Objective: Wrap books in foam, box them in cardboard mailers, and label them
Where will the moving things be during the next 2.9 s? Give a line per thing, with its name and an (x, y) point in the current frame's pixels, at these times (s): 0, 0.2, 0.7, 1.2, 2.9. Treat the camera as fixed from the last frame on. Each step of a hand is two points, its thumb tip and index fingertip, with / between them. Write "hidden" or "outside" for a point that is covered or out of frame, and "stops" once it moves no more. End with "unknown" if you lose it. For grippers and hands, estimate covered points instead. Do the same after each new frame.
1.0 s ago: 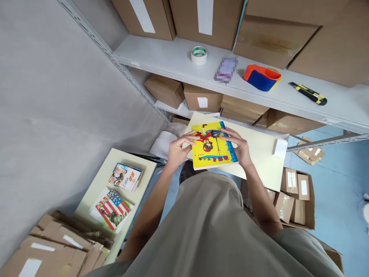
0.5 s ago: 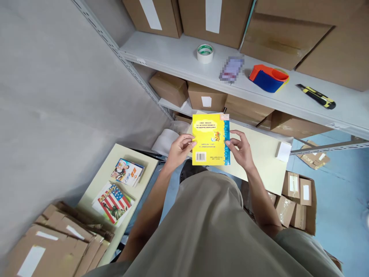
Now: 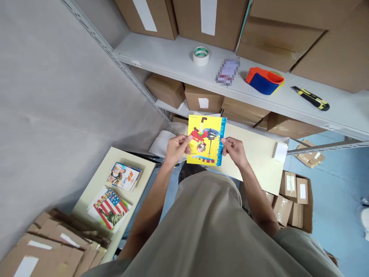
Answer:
yellow picture book: (206, 140) (208, 137) (214, 138) (222, 139) (202, 128)
left hand: (194, 137)/(191, 142) (196, 135)/(193, 137) (219, 144)/(222, 139) (221, 151)/(225, 137) (176, 147)/(177, 146)
right hand: (222, 139)/(222, 148) (222, 140)/(222, 146) (216, 135)/(212, 141) (213, 138)/(212, 142) (178, 132)/(179, 131)

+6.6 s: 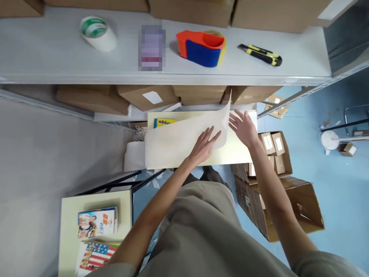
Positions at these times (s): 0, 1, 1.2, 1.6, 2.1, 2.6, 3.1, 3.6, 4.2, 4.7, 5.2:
yellow picture book: (164, 123) (164, 123) (164, 123) (164, 123) (165, 132) (175, 114) (223, 132) (216, 135) (217, 135) (220, 138) (221, 138)
white foam sheet: (186, 138) (200, 143) (194, 143) (197, 143) (195, 143) (195, 136) (197, 138) (196, 138) (195, 138) (198, 140) (199, 140)
left hand: (208, 146)/(220, 132) (194, 150)/(186, 141) (193, 150)/(186, 141) (166, 138)/(166, 131) (160, 129)/(157, 131) (173, 117)/(170, 116) (216, 126)/(213, 130) (210, 130)/(207, 135) (210, 132)/(209, 136) (214, 134)/(212, 138) (215, 136)/(213, 136)
right hand: (246, 110)/(231, 109) (239, 137)/(240, 137) (226, 133)/(225, 132) (173, 143)/(177, 146) (171, 145)/(176, 146) (204, 144)/(203, 139) (234, 140)/(230, 140) (234, 138)/(234, 138) (236, 137)/(238, 139) (239, 141)/(240, 145) (240, 140)/(242, 144)

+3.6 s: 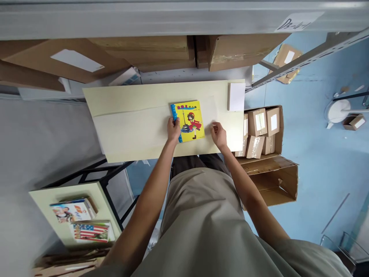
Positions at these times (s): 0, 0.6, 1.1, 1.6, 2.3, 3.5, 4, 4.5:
yellow picture book: (188, 121) (189, 122) (193, 126) (194, 126) (189, 125) (188, 125) (180, 127) (160, 129)
white foam sheet: (156, 129) (154, 130) (157, 132) (157, 133) (152, 133) (147, 130) (139, 132) (131, 133)
left hand: (179, 114)/(178, 119) (180, 116)/(179, 121) (185, 120)/(184, 124) (186, 122)/(184, 121) (186, 128)/(181, 123) (205, 138)/(198, 125) (190, 142)/(188, 133) (166, 143)/(167, 143)
right hand: (212, 125)/(212, 124) (215, 122)/(218, 124) (218, 128)/(220, 133) (218, 127)/(221, 132) (194, 133)/(194, 135) (192, 115)/(200, 121) (188, 126)/(180, 121) unknown

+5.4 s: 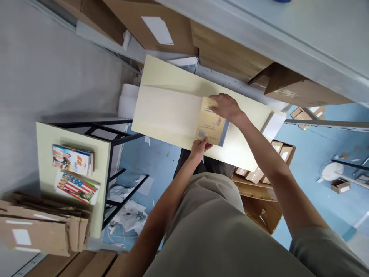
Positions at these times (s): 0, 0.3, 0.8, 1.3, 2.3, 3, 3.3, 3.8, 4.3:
yellow and black utility knife: hidden outside outside outside (224, 137) (208, 113) (206, 113) (206, 116) (203, 131)
left hand: (208, 135)/(208, 140) (217, 139)/(214, 143) (240, 126)/(237, 114) outside (207, 129)/(208, 122) (198, 116)/(206, 110) stops
right hand: (206, 107)/(208, 100) (218, 113)/(217, 106) (263, 109)/(262, 92) outside (221, 141)/(223, 137) (207, 117)/(211, 108) (205, 117)/(210, 108) (205, 122)/(209, 111) (204, 138)/(206, 128)

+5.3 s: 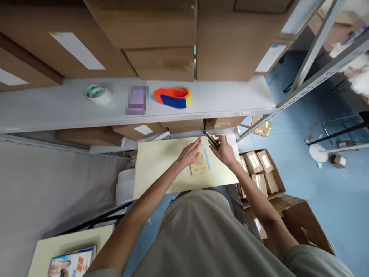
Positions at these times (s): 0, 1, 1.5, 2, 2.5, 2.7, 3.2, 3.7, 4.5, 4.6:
yellow picture book: (200, 161) (199, 159) (200, 159) (191, 155) (186, 144) (184, 144) (183, 139) (184, 148) (177, 150) (178, 150)
white foam sheet: (195, 164) (198, 159) (198, 159) (188, 156) (178, 151) (176, 151) (177, 143) (181, 152) (175, 152) (176, 152)
yellow and black utility knife: (212, 141) (218, 99) stops
left hand: (198, 152)/(202, 139) (193, 167)/(190, 162) (200, 166)/(197, 160) (176, 154)/(185, 154) (171, 151)/(177, 148) (170, 153)/(175, 149) (189, 160)/(184, 146) (172, 149)/(173, 144) (175, 153)/(177, 149) (176, 153)/(176, 148)
right hand: (211, 145)/(213, 136) (206, 153)/(205, 149) (202, 159)/(206, 158) (192, 157)/(195, 153) (189, 152)/(189, 141) (190, 148)/(192, 138) (170, 155)/(175, 145) (195, 143)/(195, 147) (191, 144)/(188, 147) (191, 144)/(189, 147)

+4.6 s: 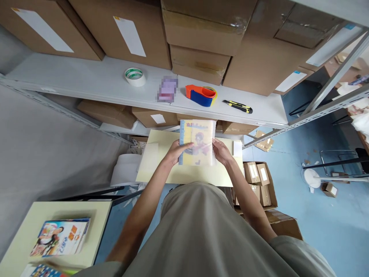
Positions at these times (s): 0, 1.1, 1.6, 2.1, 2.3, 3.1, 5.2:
yellow picture book: (195, 142) (206, 145) (184, 148) (160, 149) stops
white foam sheet: (198, 142) (206, 145) (183, 148) (159, 148) stops
flat cardboard mailer with white labels: hidden hidden hidden hidden hidden outside (87, 269)
left hand: (195, 144)/(193, 141) (202, 149)/(197, 145) (179, 152)/(178, 151) (153, 152)/(153, 152) (153, 150)/(154, 147) (105, 210)/(103, 205) unknown
right hand: (212, 139)/(206, 142) (217, 146)/(213, 146) (191, 149)/(193, 151) (167, 150)/(168, 152) (168, 149)/(168, 149) (121, 190)/(126, 185) (99, 262)/(118, 233)

